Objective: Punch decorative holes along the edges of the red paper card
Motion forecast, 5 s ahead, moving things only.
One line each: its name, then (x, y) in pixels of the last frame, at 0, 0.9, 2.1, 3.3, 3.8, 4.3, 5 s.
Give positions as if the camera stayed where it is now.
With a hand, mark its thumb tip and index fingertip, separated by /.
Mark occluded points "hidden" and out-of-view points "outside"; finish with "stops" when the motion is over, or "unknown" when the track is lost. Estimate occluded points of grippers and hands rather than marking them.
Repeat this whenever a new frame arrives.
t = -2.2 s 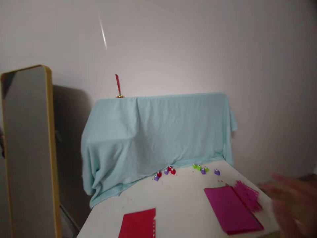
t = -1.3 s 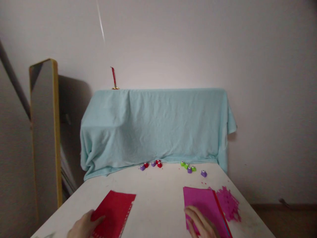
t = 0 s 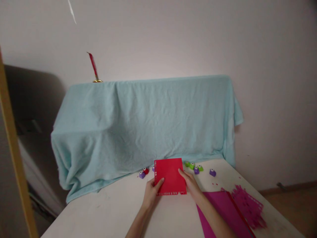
red paper card with punched edges: (170, 177) (162, 171) (136, 170) (135, 170) (137, 169) (144, 169) (154, 171)
small purple craft punch: (154, 169) hidden hidden (156, 172) hidden hidden (177, 178)
left hand: (164, 179)/(166, 178) (166, 182)/(166, 180) (149, 174)/(152, 181) (148, 173)/(152, 175) (148, 173)/(154, 179) (155, 175)/(159, 181) (161, 181)/(164, 189)
right hand: (180, 171)/(175, 173) (177, 174)/(175, 176) (172, 183)/(173, 188) (161, 174)/(158, 171) (157, 180)/(156, 183) (161, 176)/(162, 172) (175, 181)/(176, 175)

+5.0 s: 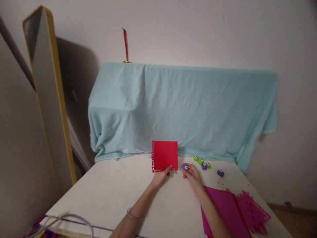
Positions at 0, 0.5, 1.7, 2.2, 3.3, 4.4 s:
small purple craft punch: (186, 168) (182, 170) (181, 172) (181, 172) (181, 172) (180, 175)
right hand: (183, 170)/(184, 165) (183, 171)/(182, 167) (181, 172)/(180, 170) (181, 172)/(180, 170) (181, 171)/(180, 170) (180, 172)/(177, 173)

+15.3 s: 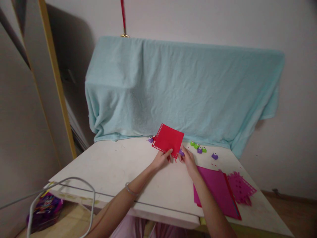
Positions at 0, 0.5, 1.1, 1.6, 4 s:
right hand: (183, 147)/(181, 155) (188, 145)/(185, 148) (188, 146)/(185, 147) (189, 146)/(185, 148) (183, 147)/(178, 149)

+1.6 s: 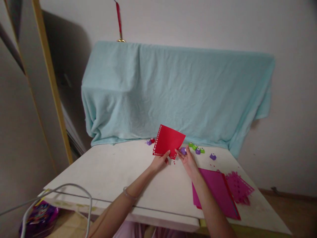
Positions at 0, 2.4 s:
right hand: (187, 147)/(183, 149) (181, 149)/(176, 151)

